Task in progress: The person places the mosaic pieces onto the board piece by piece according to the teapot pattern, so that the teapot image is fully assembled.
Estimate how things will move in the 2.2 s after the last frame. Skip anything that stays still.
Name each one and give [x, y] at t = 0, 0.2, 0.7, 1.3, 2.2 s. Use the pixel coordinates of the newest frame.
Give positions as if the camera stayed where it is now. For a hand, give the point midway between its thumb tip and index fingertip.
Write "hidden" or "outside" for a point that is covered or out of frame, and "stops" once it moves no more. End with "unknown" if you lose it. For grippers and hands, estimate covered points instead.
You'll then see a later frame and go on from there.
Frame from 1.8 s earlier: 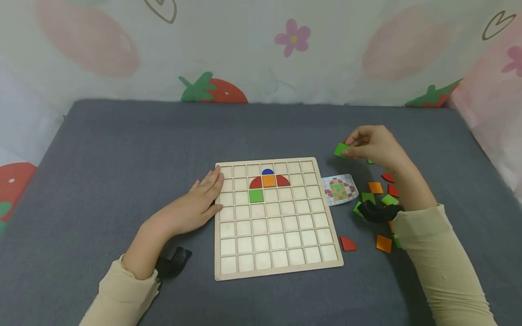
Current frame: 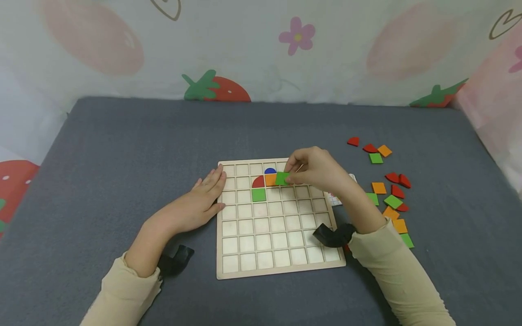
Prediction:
green square tile: [282, 178] [280, 181] [274, 190] stops
right hand: [282, 176] [278, 180] [273, 187] [272, 190] [276, 186]

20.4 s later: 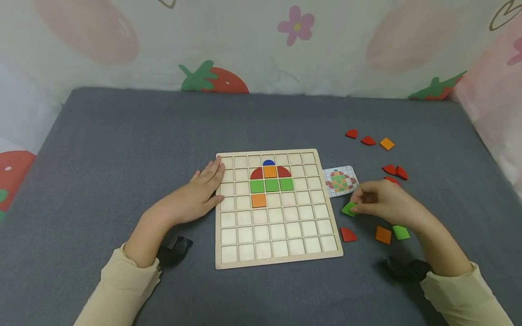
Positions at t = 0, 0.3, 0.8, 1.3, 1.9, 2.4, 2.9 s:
green square tile: [349, 209] [333, 202] [305, 195] [284, 197] [273, 199] stops
right hand: [343, 205] [327, 198] [300, 190] [279, 194] [270, 194] stops

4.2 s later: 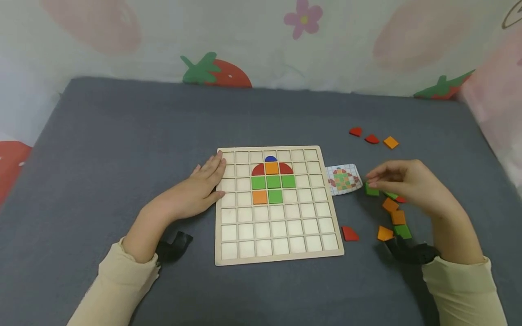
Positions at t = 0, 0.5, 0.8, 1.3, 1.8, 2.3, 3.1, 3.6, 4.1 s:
orange square tile: [398, 217] [398, 217] [398, 217] [398, 217] [397, 218] [394, 212] [388, 204] [375, 202] [350, 186]
right hand: [357, 181] [363, 183] [364, 184] [375, 193] [386, 213] [386, 209] [377, 202] [365, 199] [342, 185]

